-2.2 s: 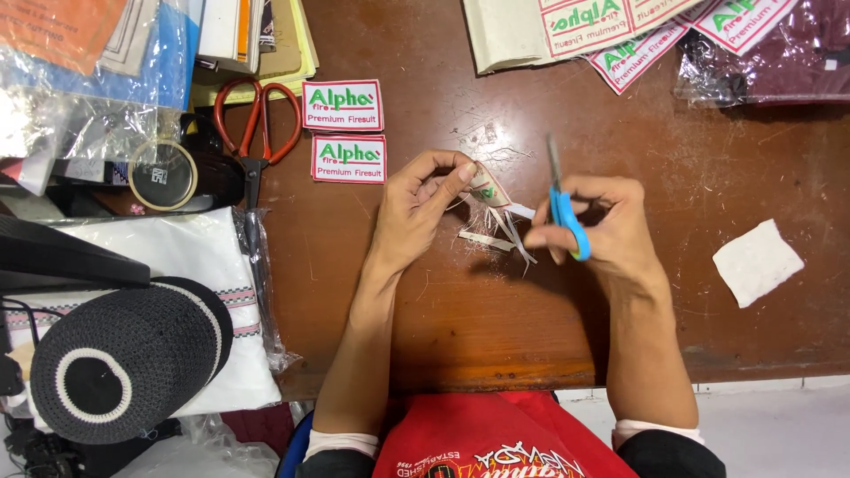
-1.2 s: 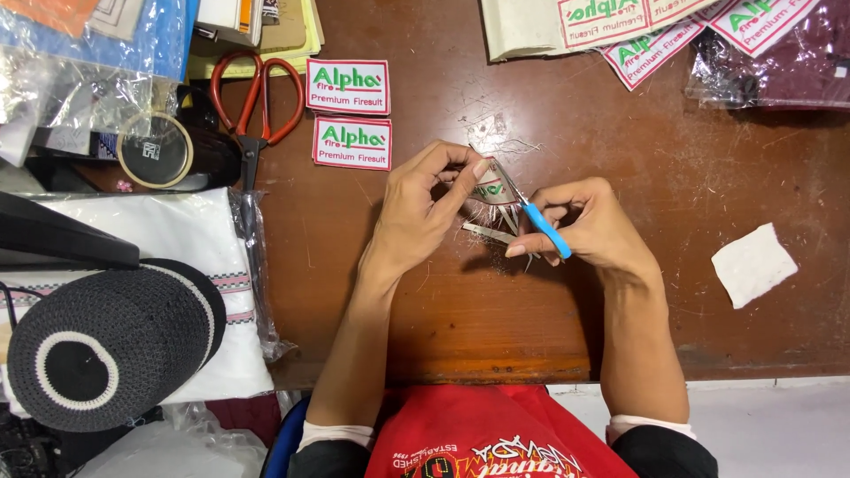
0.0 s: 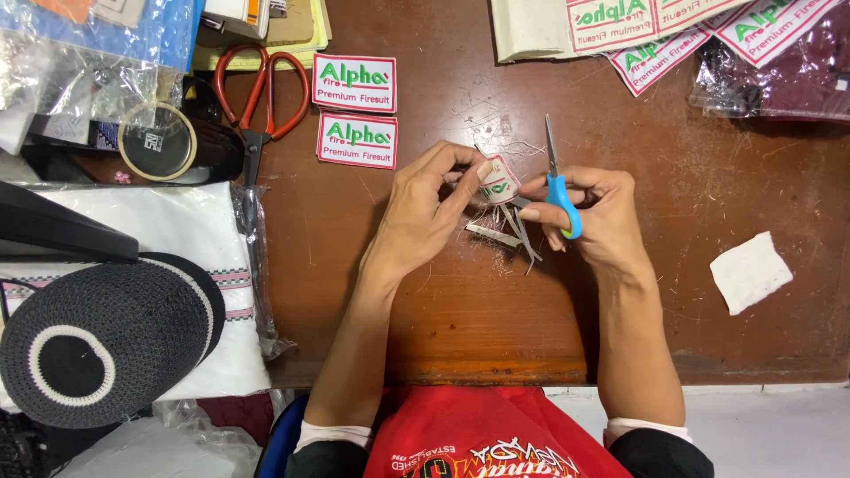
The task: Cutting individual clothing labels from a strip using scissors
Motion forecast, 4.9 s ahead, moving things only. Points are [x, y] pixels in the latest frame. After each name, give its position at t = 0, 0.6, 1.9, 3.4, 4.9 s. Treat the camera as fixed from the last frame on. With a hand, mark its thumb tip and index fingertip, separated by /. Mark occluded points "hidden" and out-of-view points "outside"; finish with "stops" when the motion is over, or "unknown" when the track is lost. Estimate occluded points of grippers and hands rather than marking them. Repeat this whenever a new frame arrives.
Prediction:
small blue-handled scissors: [556, 185] [618, 148] [590, 160] [511, 197] [512, 203]
embroidered Alpha clothing label: [495, 181] [550, 150] [511, 172] [497, 146] [497, 146]
left hand: [484, 167]/[487, 169] [519, 193]/[512, 194] [506, 176]/[500, 148] [489, 157]/[485, 139] [491, 161]/[487, 143]
right hand: [521, 216]/[530, 194] [575, 156]/[588, 153] [548, 173]/[560, 168] [494, 230]/[495, 225] [485, 239]/[496, 222]

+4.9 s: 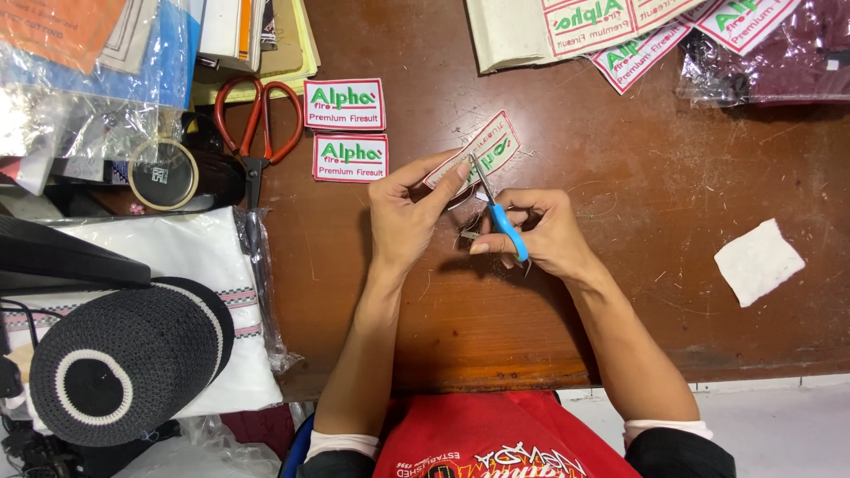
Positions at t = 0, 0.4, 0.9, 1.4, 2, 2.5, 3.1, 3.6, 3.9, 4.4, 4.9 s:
small blue-handled scissors: [497, 210] [500, 207] [515, 196] [581, 156] [560, 182] [549, 192] [554, 187] [573, 182] [516, 234] [507, 217] [505, 215]
embroidered Alpha clothing label: [474, 157] [475, 158] [478, 154] [486, 181] [500, 180] [494, 170] [498, 186] [493, 183] [483, 178] [477, 177] [477, 175]
left hand: [470, 171]/[465, 154] [466, 170]/[464, 154] [469, 167]/[463, 147] [485, 185]/[477, 157] [499, 184]/[485, 167] [501, 184]/[499, 178] [492, 186]/[489, 179] [485, 186]/[483, 176] [471, 175]/[469, 168] [466, 173]/[460, 165] [466, 171]/[461, 163]
right hand: [472, 247]/[483, 229] [479, 247]/[489, 236] [491, 229]/[492, 220] [537, 161]/[548, 148] [522, 194]/[529, 185] [515, 191]/[522, 182] [519, 200]/[524, 189] [527, 208]/[546, 185] [502, 283]/[510, 254] [490, 264]/[502, 244] [485, 257]/[499, 243]

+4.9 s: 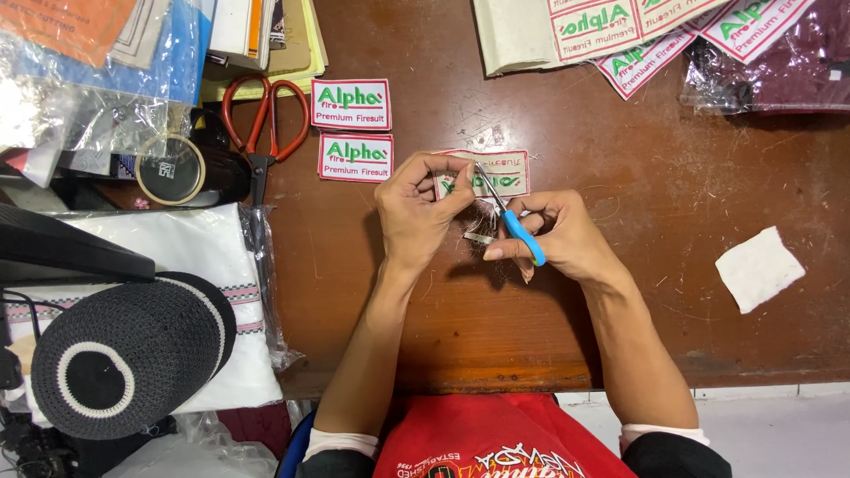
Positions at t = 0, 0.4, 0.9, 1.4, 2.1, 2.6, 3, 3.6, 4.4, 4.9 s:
small blue-handled scissors: [509, 215] [507, 213] [508, 213] [508, 210] [512, 209] [512, 212] [534, 230] [580, 209] [579, 168] [555, 184]
embroidered Alpha clothing label: [482, 175] [479, 173] [478, 169] [480, 169] [482, 169] [481, 168] [482, 166] [501, 170] [512, 172] [499, 203]
left hand: [472, 171]/[467, 163] [474, 165]/[471, 161] [469, 164]/[467, 160] [470, 170]/[467, 162] [471, 169]/[467, 162] [470, 168]/[464, 162] [468, 163]/[466, 157] [506, 198]/[491, 163] [519, 209]/[496, 156] [475, 173]/[483, 184]
right hand: [489, 257]/[503, 243] [485, 253]/[500, 241] [487, 254]/[501, 241] [488, 250]/[502, 240] [494, 246]/[513, 244] [495, 252]/[513, 248] [524, 282]/[534, 260] [556, 254]/[587, 217] [537, 187]/[553, 182] [523, 213]/[550, 216]

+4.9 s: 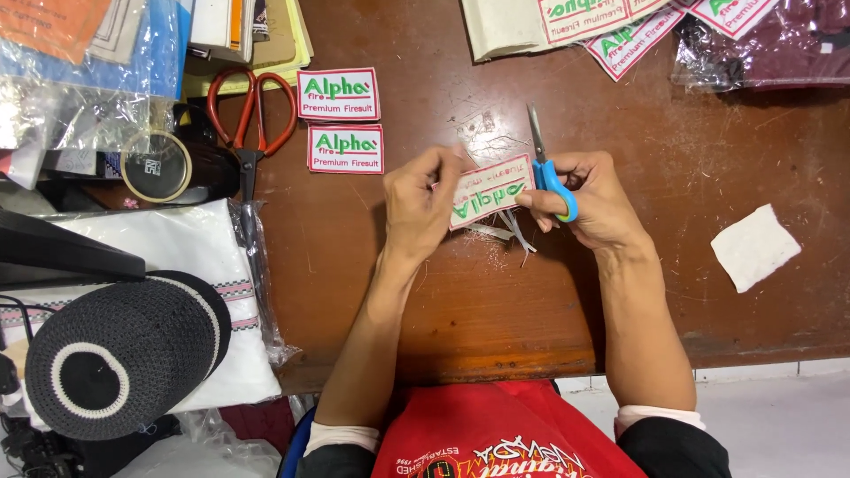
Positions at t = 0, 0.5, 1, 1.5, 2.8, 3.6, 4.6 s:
small blue-handled scissors: [546, 169] [548, 167] [563, 159] [576, 153] [585, 144] [611, 145] [584, 175]
embroidered Alpha clothing label: [490, 190] [489, 189] [503, 173] [513, 165] [480, 127] [483, 139] [486, 153]
left hand: [464, 161]/[473, 171] [493, 183]/[484, 157] [480, 172]/[468, 145] [500, 191]/[487, 162] [460, 155]/[460, 144] [459, 165]/[458, 159] [440, 167]/[460, 154]
right hand: [514, 199]/[542, 202] [518, 198]/[547, 202] [525, 188]/[545, 184] [536, 182]/[557, 182] [556, 163]/[600, 170] [581, 184]/[642, 180] [576, 155]/[577, 143]

